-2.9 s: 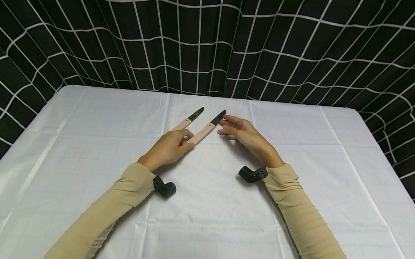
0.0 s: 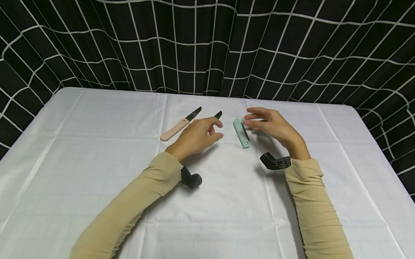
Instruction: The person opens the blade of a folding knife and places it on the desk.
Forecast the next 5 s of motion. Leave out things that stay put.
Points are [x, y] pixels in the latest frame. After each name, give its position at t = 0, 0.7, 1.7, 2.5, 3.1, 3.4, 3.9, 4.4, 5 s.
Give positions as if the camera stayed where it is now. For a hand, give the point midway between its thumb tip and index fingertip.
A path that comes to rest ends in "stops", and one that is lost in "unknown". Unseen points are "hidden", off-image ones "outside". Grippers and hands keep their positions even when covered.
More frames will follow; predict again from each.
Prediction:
mint green folding knife: [241, 134] [241, 134] [241, 134] [240, 134] [234, 132] [230, 134] [224, 136] [219, 141] [217, 141]
left hand: [230, 131] [240, 130] [244, 132] [243, 127] [238, 122] [234, 122] [228, 123] [223, 126] [220, 129]
right hand: [252, 118] [255, 122] [249, 125] [247, 126] [243, 123] [240, 124] [233, 125] [227, 129] [226, 131]

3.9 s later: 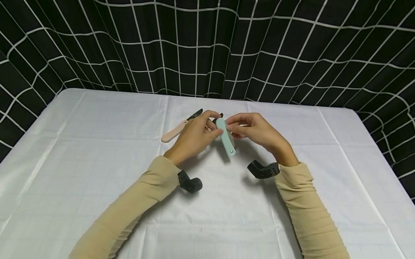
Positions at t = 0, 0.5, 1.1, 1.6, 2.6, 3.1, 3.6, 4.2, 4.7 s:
mint green folding knife: [226, 137] [220, 142] [218, 142] [218, 139] [218, 140] [216, 133] [214, 134] [215, 138] [216, 131]
left hand: [229, 125] [224, 128] [221, 131] [219, 129] [221, 129] [217, 123] [217, 122] [218, 129] [216, 123]
right hand: [234, 127] [228, 131] [227, 132] [229, 128] [225, 127] [234, 116] [231, 119] [232, 122] [239, 115]

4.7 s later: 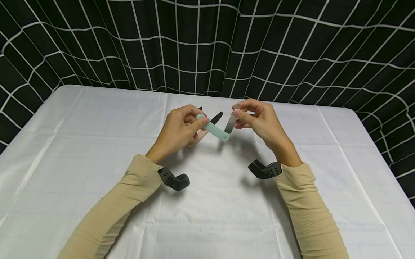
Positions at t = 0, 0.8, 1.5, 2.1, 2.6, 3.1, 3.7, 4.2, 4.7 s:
mint green folding knife: [217, 130] [218, 136] [219, 139] [220, 129] [220, 116] [218, 108] [220, 107] [230, 113] [232, 125]
left hand: [216, 121] [219, 130] [219, 137] [220, 128] [216, 116] [212, 109] [213, 111] [220, 123] [224, 135]
right hand: [240, 113] [238, 116] [237, 118] [244, 110] [254, 100] [256, 101] [256, 100] [262, 100] [261, 107]

